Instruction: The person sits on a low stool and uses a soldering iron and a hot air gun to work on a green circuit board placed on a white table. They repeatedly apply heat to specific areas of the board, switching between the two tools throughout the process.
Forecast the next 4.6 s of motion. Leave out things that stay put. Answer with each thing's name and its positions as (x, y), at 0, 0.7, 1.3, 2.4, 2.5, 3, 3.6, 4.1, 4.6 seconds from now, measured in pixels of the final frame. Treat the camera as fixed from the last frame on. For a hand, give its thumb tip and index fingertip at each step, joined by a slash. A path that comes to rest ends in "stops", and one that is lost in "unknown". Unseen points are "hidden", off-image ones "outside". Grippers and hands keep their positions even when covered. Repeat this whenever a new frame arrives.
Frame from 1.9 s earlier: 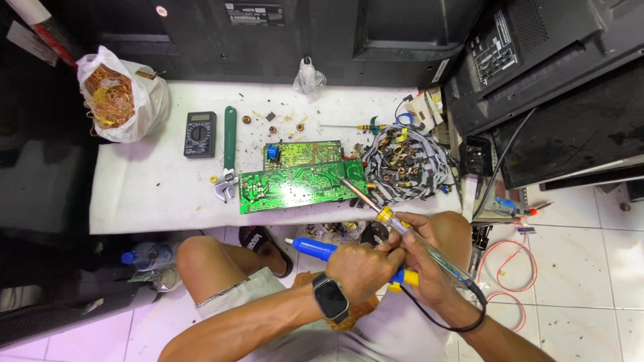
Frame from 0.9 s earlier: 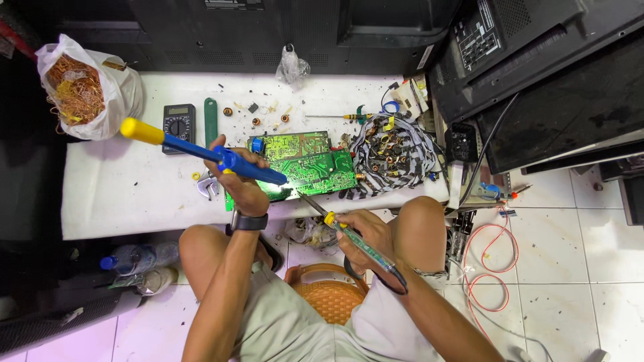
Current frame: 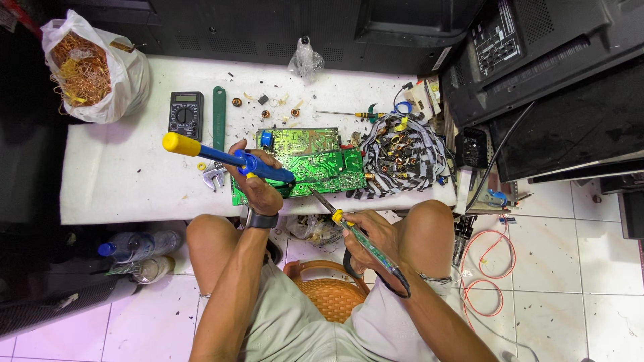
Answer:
blue and yellow desoldering pump: (241, 161) (245, 163) (244, 164) (242, 164) (242, 162) (265, 162) (270, 163) (260, 196) (325, 245)
soldering iron with clear handle: (360, 236) (360, 237) (361, 237) (361, 239) (362, 240) (363, 239) (364, 238) (391, 232) (426, 217)
left hand: (249, 183)/(242, 144) (252, 184)/(244, 145) (252, 185)/(244, 146) (250, 184)/(242, 145) (250, 183)/(243, 144) (271, 185)/(265, 144) (277, 188)/(272, 146) (276, 219)/(259, 172) (331, 250)/(330, 232)
right hand: (347, 230)/(345, 217) (345, 230)/(343, 217) (345, 230)/(342, 218) (348, 231)/(346, 219) (347, 232)/(347, 219) (347, 230)/(346, 218) (348, 229)/(347, 218) (378, 222)/(376, 211) (417, 213)/(416, 191)

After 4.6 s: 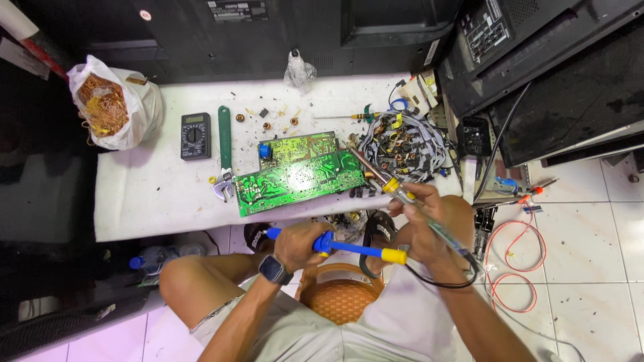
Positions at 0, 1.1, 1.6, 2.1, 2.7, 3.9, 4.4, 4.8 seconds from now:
blue and yellow desoldering pump: (327, 244) (331, 247) (333, 238) (338, 214) (245, 182) (260, 180) stops
soldering iron with clear handle: (418, 208) (368, 234) (366, 215) (442, 179) (360, 236) stops
left hand: (332, 248)/(330, 232) (365, 264)/(353, 243) (373, 263)/(361, 241) (349, 220)/(343, 205) (258, 198)/(247, 165) (272, 195)/(260, 164) stops
right hand: (407, 204)/(407, 184) (356, 234)/(351, 216) (349, 210)/(343, 190) (434, 175)/(433, 152) (345, 231)/(337, 216) stops

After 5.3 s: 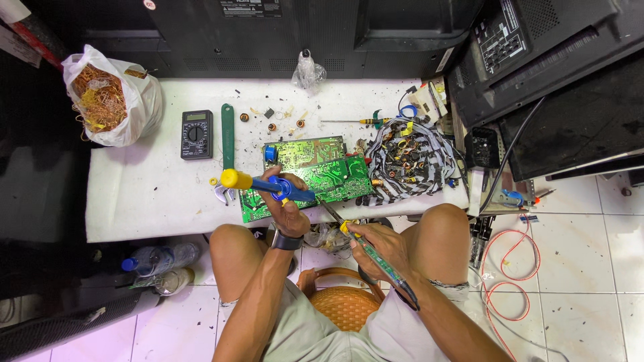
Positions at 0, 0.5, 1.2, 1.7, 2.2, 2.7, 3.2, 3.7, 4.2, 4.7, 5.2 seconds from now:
blue and yellow desoldering pump: (277, 187) (278, 185) (262, 216) (347, 265) (352, 277) (355, 263) (324, 210) (284, 189) (278, 177) (254, 147) (226, 158)
soldering iron with clear handle: (368, 247) (368, 247) (403, 232) (453, 264) (435, 270) (425, 248) (444, 209) (417, 191) (404, 214) (365, 227) (360, 226)
long green circuit board: (304, 186) (304, 186) (304, 186) (304, 186) (304, 186) (304, 186) (304, 186) (306, 183) (305, 177) (301, 172) (301, 172)
left hand: (289, 204)/(277, 169) (290, 202)/(279, 167) (286, 235)/(266, 195) (347, 270)/(352, 249) (356, 266)/(356, 267) (398, 262)/(398, 260) (324, 217)/(330, 198) (300, 218)/(292, 166) (293, 205)/(287, 151) (278, 151)/(255, 128) (247, 164)/(236, 144)
right hand: (355, 243)/(348, 229) (356, 242)/(350, 229) (391, 223)/(388, 207) (456, 273)/(438, 236) (434, 278)/(410, 243) (421, 249)/(400, 216) (436, 207)/(431, 174) (409, 188)/(412, 165) (391, 210)/(391, 191) (351, 221)/(346, 209) (347, 220)/(342, 207)

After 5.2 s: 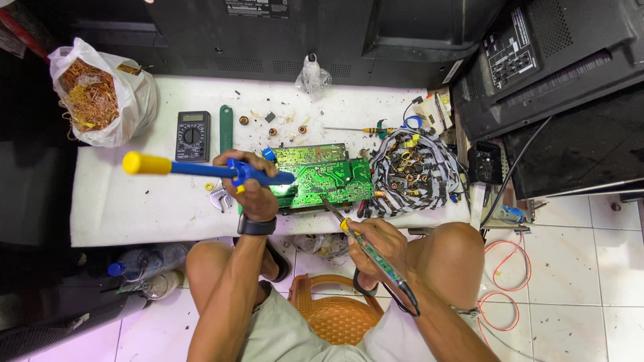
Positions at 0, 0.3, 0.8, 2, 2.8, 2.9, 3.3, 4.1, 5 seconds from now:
blue and yellow desoldering pump: (229, 172) (254, 156) (261, 155) (264, 153) (264, 153) (264, 153) (264, 153) (267, 156) (295, 176)
soldering iron with clear handle: (367, 246) (365, 250) (364, 250) (368, 248) (367, 247) (367, 247) (367, 247) (364, 248) (385, 245)
left hand: (252, 179)/(240, 156) (266, 165)/(260, 144) (272, 164)/(267, 142) (275, 163)/(269, 140) (273, 162)/(268, 139) (273, 162)/(268, 139) (274, 162)/(268, 139) (278, 167)/(272, 142) (315, 194)/(308, 166)
right hand: (354, 239)/(349, 225) (350, 242)/(346, 228) (348, 243)/(345, 228) (350, 234)/(347, 225) (349, 236)/(344, 227) (349, 236)/(344, 227) (350, 236)/(345, 227) (348, 236)/(344, 227) (367, 234)/(360, 222)

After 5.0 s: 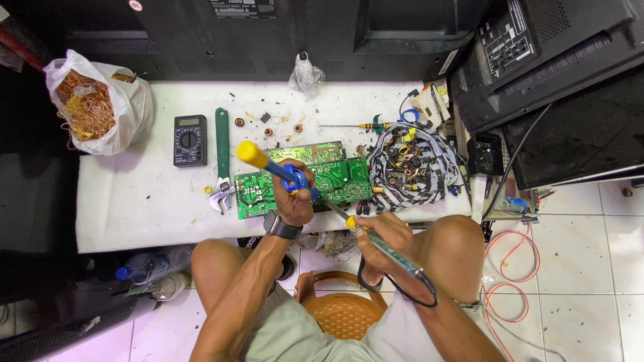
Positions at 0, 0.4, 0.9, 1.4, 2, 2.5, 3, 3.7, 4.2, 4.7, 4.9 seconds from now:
blue and yellow desoldering pump: (288, 176) (253, 208) (322, 235) (319, 227) (323, 213) (321, 204) (217, 172) (251, 164) (250, 164) (253, 164) (258, 162)
soldering iron with clear handle: (378, 242) (395, 227) (398, 202) (385, 199) (375, 191) (414, 183) (371, 234) (361, 235) stops
left hand: (307, 193)/(301, 165) (290, 210)/(259, 184) (312, 236)/(319, 224) (325, 224)/(336, 218) (355, 208)/(365, 205) (328, 208)/(330, 196) (237, 181)/(220, 156) (266, 174)/(252, 149) (264, 174)/(252, 148) (267, 174)/(255, 148) (271, 173)/(260, 147)
right hand: (360, 232)/(353, 220) (379, 215)/(374, 204) (399, 199)/(386, 185) (383, 194)/(369, 180) (369, 185)/(360, 169) (408, 180)/(403, 163) (353, 223)/(348, 214) (344, 223)/(340, 214) stops

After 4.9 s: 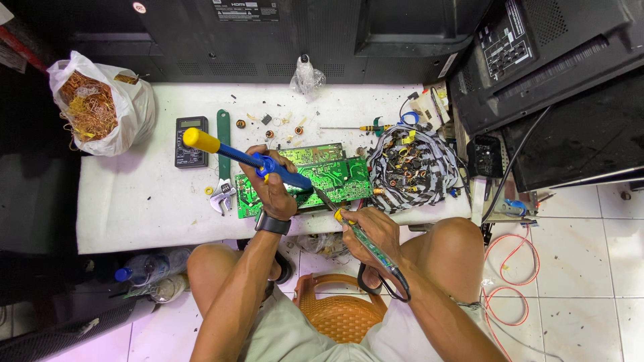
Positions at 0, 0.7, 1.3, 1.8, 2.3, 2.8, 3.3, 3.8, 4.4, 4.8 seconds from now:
blue and yellow desoldering pump: (261, 164) (314, 190) (327, 229) (320, 216) (312, 211) (296, 213) (306, 197) (220, 162) (254, 157) (255, 156)
soldering iron with clear handle: (361, 235) (392, 224) (404, 197) (385, 192) (361, 187) (343, 186) (398, 181) (384, 231) (363, 235) (361, 236)
left hand: (274, 174)/(263, 149) (333, 204)/(318, 175) (320, 232)/(324, 220) (325, 217)/(337, 208) (336, 208)/(347, 201) (327, 205)/(335, 206) (309, 196)/(309, 183) (240, 168)/(218, 143) (266, 165)/(254, 143) (267, 164)/(256, 142)
right hand: (345, 226)/(342, 217) (378, 211)/(373, 202) (403, 192)/(389, 178) (384, 186)/(368, 174) (355, 181)/(342, 169) (337, 182)/(327, 170) (396, 174)/(392, 158) (362, 220)/(361, 208) (347, 225)/(344, 216) (344, 226)/(342, 216)

